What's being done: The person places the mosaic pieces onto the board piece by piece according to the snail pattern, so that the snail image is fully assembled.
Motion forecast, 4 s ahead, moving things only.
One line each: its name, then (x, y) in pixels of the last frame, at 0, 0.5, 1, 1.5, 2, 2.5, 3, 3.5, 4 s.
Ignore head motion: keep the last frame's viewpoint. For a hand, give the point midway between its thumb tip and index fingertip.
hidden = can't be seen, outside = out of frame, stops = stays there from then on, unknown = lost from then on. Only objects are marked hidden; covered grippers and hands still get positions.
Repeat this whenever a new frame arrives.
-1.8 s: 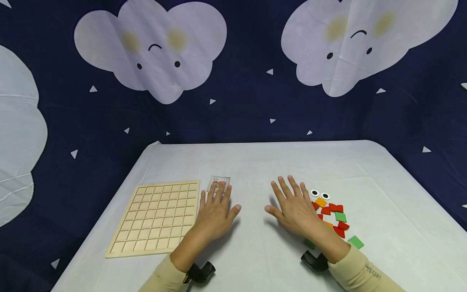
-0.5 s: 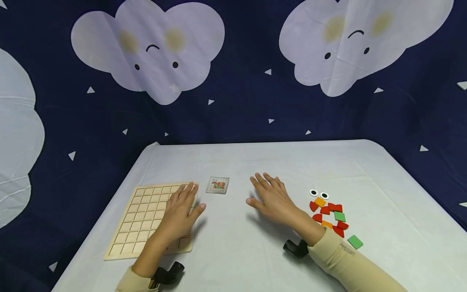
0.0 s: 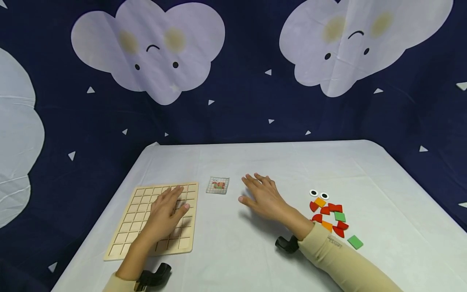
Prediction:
wooden grid board: (154, 219) (154, 219) (154, 219) (154, 219) (154, 219) (155, 218) (158, 218) (175, 219) (197, 220)
snail pattern card: (217, 186) (217, 186) (217, 186) (217, 186) (217, 185) (217, 185) (220, 187) (233, 189) (248, 190)
left hand: (186, 196) (169, 198) (153, 204) (138, 209) (129, 211) (126, 216) (129, 218) (144, 219) (164, 219)
right hand: (242, 189) (232, 188) (224, 187) (220, 186) (219, 185) (221, 186) (223, 189) (238, 191) (253, 192)

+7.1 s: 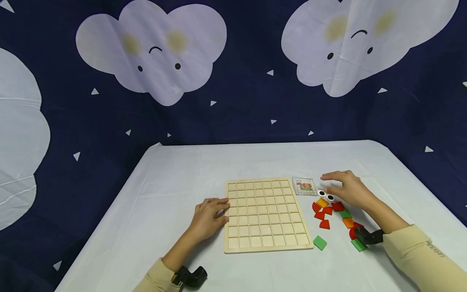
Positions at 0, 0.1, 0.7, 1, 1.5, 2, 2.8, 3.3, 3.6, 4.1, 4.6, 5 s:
red quarter-circle piece: (336, 207) (336, 207) (336, 207) (336, 206) (336, 206) (334, 205) (295, 194) (281, 195) (280, 198) stops
right hand: (324, 185) (327, 187) (335, 205) (335, 208) (336, 208) (335, 207) (296, 196) (282, 197) (281, 200) (280, 201) (281, 199) (296, 197)

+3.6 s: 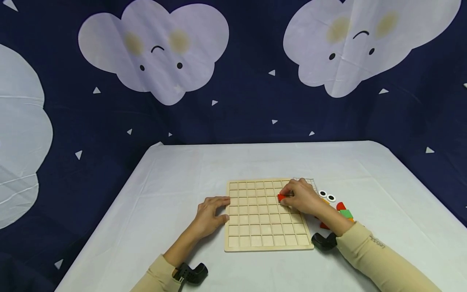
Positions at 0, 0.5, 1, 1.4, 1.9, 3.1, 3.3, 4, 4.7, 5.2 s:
right hand: (282, 200) (281, 201) (281, 199) (297, 197) (319, 207) (325, 226) (320, 227) (330, 222) (321, 227) (319, 227)

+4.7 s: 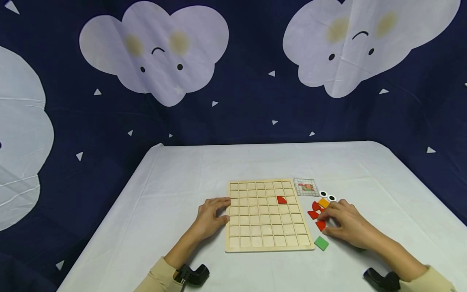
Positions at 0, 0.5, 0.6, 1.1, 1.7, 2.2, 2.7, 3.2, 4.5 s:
red quarter-circle piece: (321, 225) (321, 225) (320, 224) (301, 209) (286, 207) stops
right hand: (322, 227) (320, 228) (319, 226) (300, 211) (285, 208) (283, 209) (283, 209) (296, 203) (325, 203)

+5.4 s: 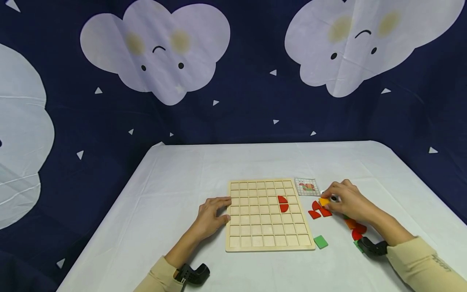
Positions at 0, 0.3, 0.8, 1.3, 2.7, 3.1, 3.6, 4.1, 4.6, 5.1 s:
orange square piece: (324, 202) (313, 199) (289, 197) (274, 197) stops
right hand: (325, 202) (313, 200) (289, 198) (273, 199) (279, 197) (308, 197) (335, 209) (350, 220) (353, 225) (346, 227)

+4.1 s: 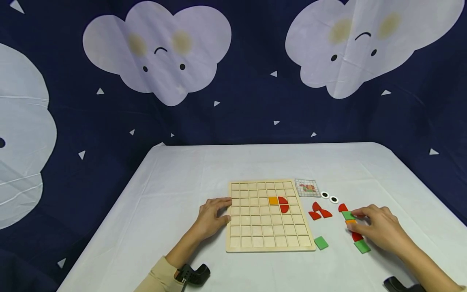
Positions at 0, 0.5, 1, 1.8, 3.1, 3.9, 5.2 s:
orange square piece: (350, 222) (350, 222) (348, 226) (324, 213) (275, 209) stops
right hand: (351, 221) (353, 226) (346, 228) (323, 215) (274, 210) (273, 210) (339, 206)

